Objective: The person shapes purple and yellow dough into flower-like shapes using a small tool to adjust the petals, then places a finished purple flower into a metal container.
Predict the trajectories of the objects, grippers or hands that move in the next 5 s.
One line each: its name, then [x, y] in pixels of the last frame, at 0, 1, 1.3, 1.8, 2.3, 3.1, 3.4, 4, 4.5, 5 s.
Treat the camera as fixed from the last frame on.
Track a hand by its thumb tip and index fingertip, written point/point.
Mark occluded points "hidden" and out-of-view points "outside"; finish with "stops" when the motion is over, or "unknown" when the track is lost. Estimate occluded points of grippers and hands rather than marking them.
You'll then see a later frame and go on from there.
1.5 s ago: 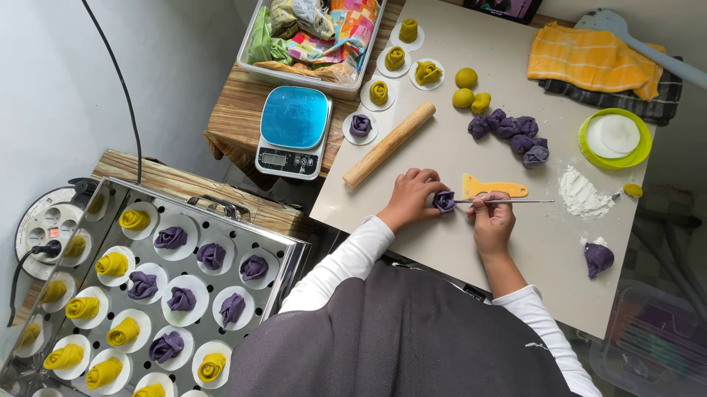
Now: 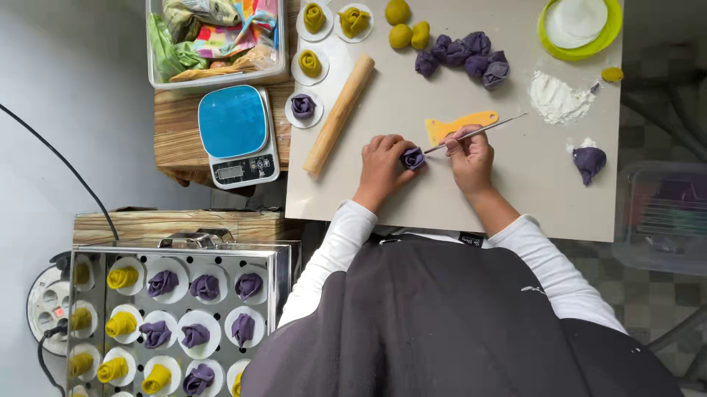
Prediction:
purple dough flower: [413, 159] [411, 159] [391, 148] [384, 144] [385, 145] [377, 143] [395, 144] [404, 151] [404, 150] [370, 176]
metal tweezers: [475, 132] [488, 111] [500, 107] stops
round white paper liner: hidden hidden hidden [576, 16] [577, 16] [410, 142] [410, 149] [408, 151] [408, 153] [373, 176]
wooden rolling pin: [339, 115] [339, 115] [339, 115] [339, 115] [339, 115] [339, 115] [339, 115] [339, 115] [339, 115] [356, 105]
left hand: [418, 169]/[413, 149] [415, 168]/[415, 143] [405, 155]/[393, 135] [399, 152]/[384, 129] [400, 152]/[388, 129] [397, 146]/[364, 132] [408, 153]/[391, 134] [409, 160]/[402, 140] [408, 161]/[400, 142] [371, 188]/[364, 167]
right hand: [448, 136]/[456, 139] [494, 122]/[499, 116] [512, 122]/[514, 107] [575, 35]/[593, 14] [566, 36]/[588, 11] [421, 155]/[421, 155] [418, 166]/[419, 164] [425, 152]/[424, 152] [382, 102]/[371, 95] [374, 103]/[375, 85]

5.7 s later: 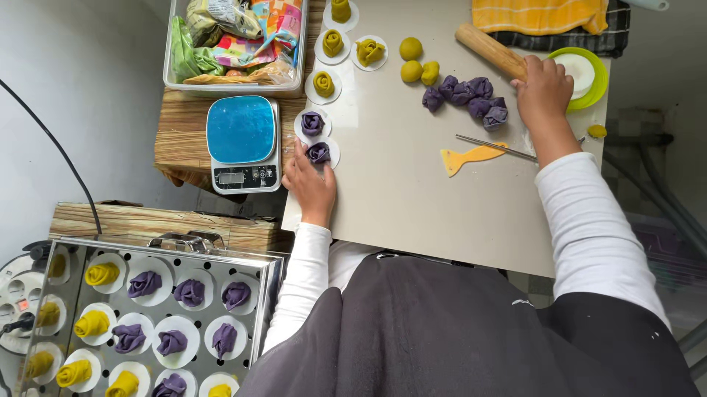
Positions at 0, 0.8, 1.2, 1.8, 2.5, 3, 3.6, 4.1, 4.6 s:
purple dough piece: [432, 98] [432, 94] [416, 139] [416, 154] [425, 155] [418, 152] [409, 152] [415, 140] [425, 141]
left hand: [327, 166]/[295, 142] [330, 165]/[309, 142] [406, 165]/[391, 141] [419, 158]/[411, 171] [425, 156]/[421, 162] [422, 153]/[412, 156] [426, 155]/[410, 142] [417, 140]/[414, 148] [432, 148]/[425, 149]
right hand: [515, 81]/[529, 61] [428, 109]/[424, 97] [410, 146]/[416, 127] [436, 149]/[417, 144] [431, 153]/[424, 153] [418, 155]/[419, 153] [416, 164]/[420, 161] [429, 149]/[424, 144] [426, 150]/[424, 134]

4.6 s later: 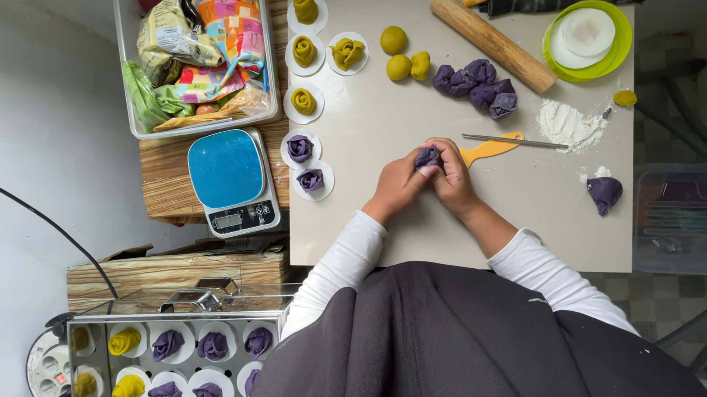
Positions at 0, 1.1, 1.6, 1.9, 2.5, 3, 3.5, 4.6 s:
purple dough piece: [428, 159] [443, 170] [432, 171] [414, 160] [431, 178] [446, 193] hidden [397, 184]
left hand: [436, 166]/[429, 163] [445, 187]/[434, 194] [440, 181]/[427, 185] [421, 162]/[413, 182] [444, 219]/[425, 191] [427, 207]/[422, 177] [411, 192]/[407, 189] [381, 159]/[398, 179]
right hand: [430, 170]/[424, 147] [455, 149]/[437, 159] [454, 165]/[430, 147] [421, 195]/[423, 147] [441, 180]/[431, 182] [460, 191]/[438, 196] [449, 170]/[407, 152] [396, 198]/[396, 200]

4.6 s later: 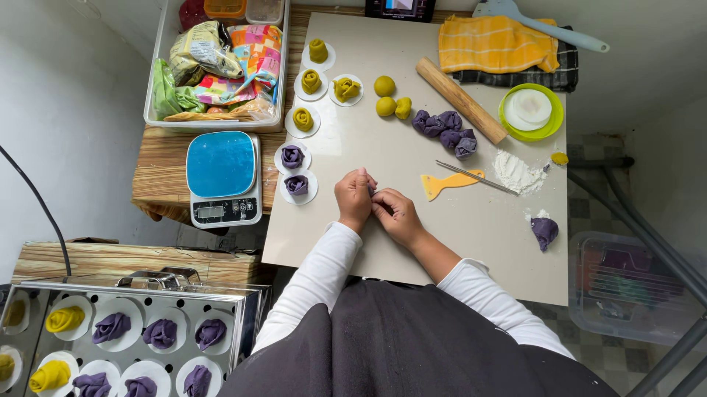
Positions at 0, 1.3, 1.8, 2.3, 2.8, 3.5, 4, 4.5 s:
purple dough piece: [372, 192] [366, 190] [354, 173] [361, 191] [365, 184] [368, 192] [383, 188] [394, 191]
left hand: [362, 167]/[374, 188] [364, 167]/[373, 194] [366, 161]/[363, 163] [350, 164]/[363, 188] [371, 183]/[363, 170] [362, 170]/[370, 194] [386, 180]/[389, 179] [402, 194]/[396, 201]
right hand: [370, 203]/[370, 205] [391, 185]/[385, 185] [393, 184]/[387, 184] [394, 184]/[389, 183] [394, 185]/[389, 185] [389, 190]/[384, 190] [379, 196]/[388, 190] [399, 191]/[400, 204]

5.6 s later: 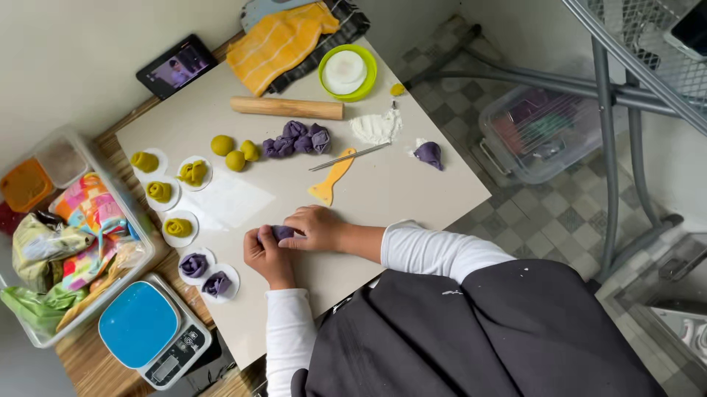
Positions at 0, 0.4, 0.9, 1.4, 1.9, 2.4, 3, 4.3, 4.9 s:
purple dough piece: [282, 233] [283, 221] [280, 226] [276, 232] [277, 224] [279, 231] [276, 230] [271, 225] [270, 223]
left hand: [261, 227]/[270, 237] [284, 227]/[288, 236] [279, 230]/[286, 241] [258, 230]/[275, 241] [270, 229]/[283, 243] [270, 226]/[284, 242] [263, 228]/[275, 234] [276, 228]/[273, 229] [263, 224]/[266, 224]
right hand: [280, 242]/[295, 234] [288, 225]/[297, 229] [284, 220]/[297, 231] [277, 233]/[293, 241] [282, 221]/[295, 232] [278, 220]/[286, 229] [272, 222]/[274, 215] [265, 225]/[264, 210] [275, 206]/[275, 207]

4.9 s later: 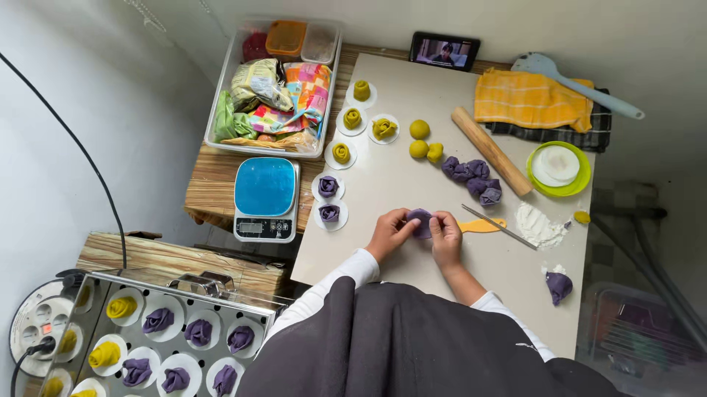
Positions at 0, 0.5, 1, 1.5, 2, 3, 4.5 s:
purple dough piece: [420, 223] [409, 236] [407, 240] [418, 223] [427, 216] [431, 224] [428, 216]
left hand: [417, 220]/[416, 221] [411, 213]/[405, 228] [400, 215]/[407, 232] [418, 223]/[412, 230] [421, 224]/[417, 224] [430, 234]/[424, 229] [419, 225]/[412, 231]
right hand: [435, 217]/[432, 216] [408, 236]/[421, 244] [406, 244]/[421, 252] [425, 229]/[432, 240] [436, 224]/[440, 221] [437, 226]/[438, 235] [436, 230]/[435, 226]

